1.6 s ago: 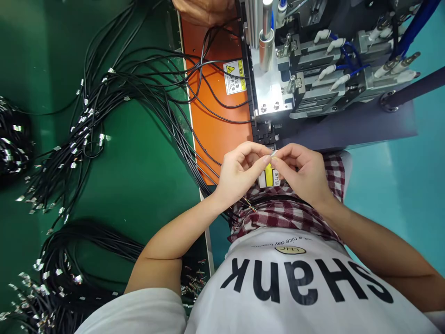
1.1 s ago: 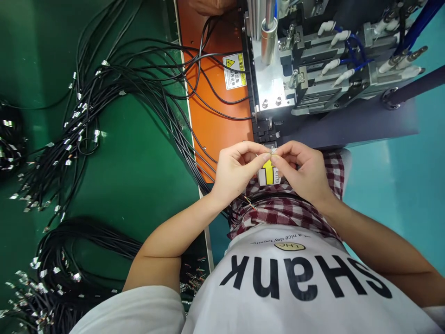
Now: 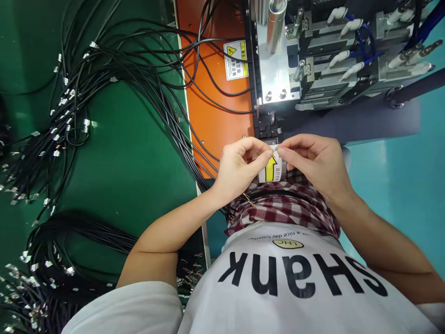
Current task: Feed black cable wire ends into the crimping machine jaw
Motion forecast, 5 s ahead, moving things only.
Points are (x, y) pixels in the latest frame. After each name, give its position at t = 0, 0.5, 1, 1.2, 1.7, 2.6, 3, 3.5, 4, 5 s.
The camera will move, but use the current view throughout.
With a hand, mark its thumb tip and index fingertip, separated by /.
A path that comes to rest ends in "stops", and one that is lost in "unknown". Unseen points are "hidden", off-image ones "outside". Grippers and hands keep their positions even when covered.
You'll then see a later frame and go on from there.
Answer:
black cable with stripped wire ends: (271, 149) (272, 148) (272, 149) (273, 150) (273, 149) (213, 135) (213, 131) stops
left hand: (278, 153)/(271, 156) (281, 153)/(272, 155) (279, 154)/(272, 156) (279, 153)/(272, 156) (279, 155)/(275, 152) (266, 134)/(276, 132) (266, 129)/(272, 127) (264, 130)/(272, 127) (267, 132)/(274, 129) (268, 132)/(274, 129)
right hand: (278, 152)/(278, 151) (278, 150)/(276, 150) (276, 152)/(277, 153) (277, 150)/(278, 153) (277, 149)/(281, 153) (288, 124)/(289, 132) (284, 121)/(285, 127) (284, 120)/(285, 128) (284, 121)/(287, 128) (288, 121)/(289, 128)

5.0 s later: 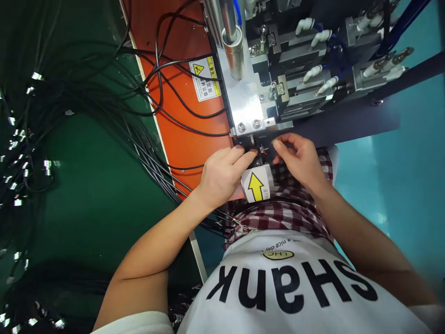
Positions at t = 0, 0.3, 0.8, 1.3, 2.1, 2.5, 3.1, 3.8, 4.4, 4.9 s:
black cable with stripped wire ends: (189, 168) (188, 168) (187, 168) (186, 166) (189, 170) (188, 169) (187, 170) (225, 160) (217, 143) (205, 114)
left hand: (248, 161)/(255, 153) (248, 160)/(255, 153) (245, 160)/(252, 154) (245, 159)/(250, 156) (240, 161)/(250, 156) (240, 161)/(251, 156) (241, 165)/(253, 157) (218, 190)/(224, 169) (195, 166)/(200, 147) (169, 122)/(181, 120)
right hand: (269, 144)/(272, 149) (267, 149)/(269, 155) (263, 147)/(263, 147) (262, 145)/(265, 152) (264, 147)/(268, 154) (266, 142)/(267, 150) (262, 149)/(268, 154) (265, 151)/(269, 156) (303, 169)/(295, 168) (313, 176)/(303, 175)

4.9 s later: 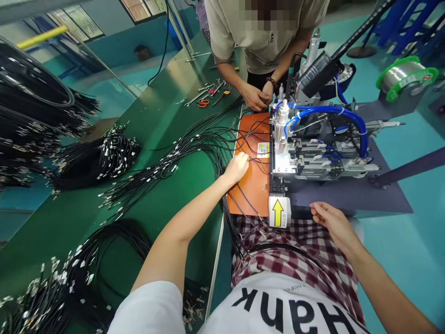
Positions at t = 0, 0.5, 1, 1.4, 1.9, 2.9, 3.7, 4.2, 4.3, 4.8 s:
black cable with stripped wire ends: (259, 162) (251, 169) stops
black cable with stripped wire ends: (249, 201) (255, 204) (258, 211) (248, 208) (251, 207) (283, 196) (280, 192) stops
left hand: (246, 161)/(249, 162) (251, 200)/(251, 202) (246, 194)/(248, 191) (176, 156)/(171, 148) (216, 156)/(210, 149) (283, 199)/(283, 200) (282, 195)/(279, 197) (283, 189)/(278, 193) (281, 188)/(277, 192) (282, 193)/(279, 193)
right hand: (315, 205)/(311, 208) (306, 205)/(302, 209) (273, 222)/(270, 221) (270, 227)/(267, 222) (269, 221)/(267, 217) (294, 197)/(291, 195) (285, 195)/(286, 195) (281, 198)/(283, 202) stops

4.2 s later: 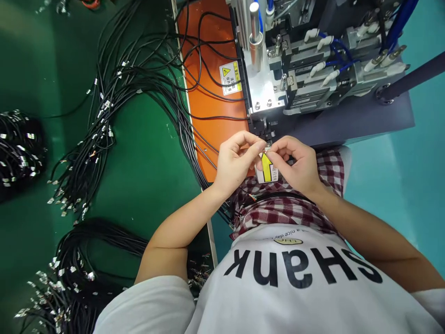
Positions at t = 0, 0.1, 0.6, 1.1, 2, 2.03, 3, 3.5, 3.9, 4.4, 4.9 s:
right hand: (268, 155)/(270, 159) (268, 156)/(270, 160) (267, 151)/(270, 156) (266, 151)/(268, 155) (267, 151)/(268, 155) (267, 151)/(268, 155) (262, 153)/(264, 157) (266, 150)/(266, 152) stops

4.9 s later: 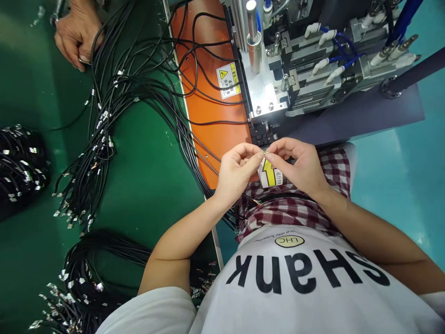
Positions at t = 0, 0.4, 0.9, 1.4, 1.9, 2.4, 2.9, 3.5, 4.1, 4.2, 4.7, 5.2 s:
black cable with stripped wire ends: (263, 153) (263, 154) (264, 153) (264, 152) (268, 133) (227, 128) stops
left hand: (267, 154)/(261, 157) (267, 153)/(262, 157) (268, 154)/(261, 157) (270, 157)/(265, 158) (267, 141)/(272, 139) (268, 139)/(270, 134) (265, 137)/(270, 134) (265, 138)/(268, 133) (262, 138)/(268, 134) stops
right hand: (268, 156)/(268, 156) (268, 157)/(269, 158) (273, 153)/(269, 154) (273, 154)/(274, 158) (281, 135)/(283, 140) (278, 130)/(281, 135) (278, 130)/(281, 134) (280, 133)/(282, 134) (276, 130)/(279, 135) (276, 128)/(280, 135) (278, 128)/(277, 131) (274, 127)/(278, 134)

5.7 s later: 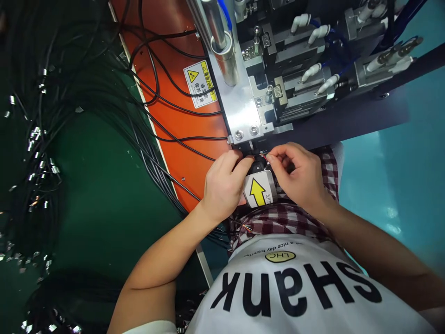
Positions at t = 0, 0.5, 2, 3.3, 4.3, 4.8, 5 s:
black cable with stripped wire ends: (203, 156) (198, 154) (207, 154) (155, 184) stops
black cable with stripped wire ends: hidden hidden hidden (171, 206) (264, 198) (257, 195) (253, 194)
left hand: (246, 168)/(253, 160) (246, 167)/(253, 160) (247, 166)/(256, 158) (230, 234)/(235, 219) (259, 210)/(267, 201) (257, 206)/(260, 198) (254, 206)/(256, 199)
right hand: (270, 158)/(270, 161) (270, 157)/(269, 161) (262, 149)/(266, 156) (306, 175)/(305, 175) (284, 202)/(276, 191) (269, 199)/(269, 203) (281, 190)/(282, 193)

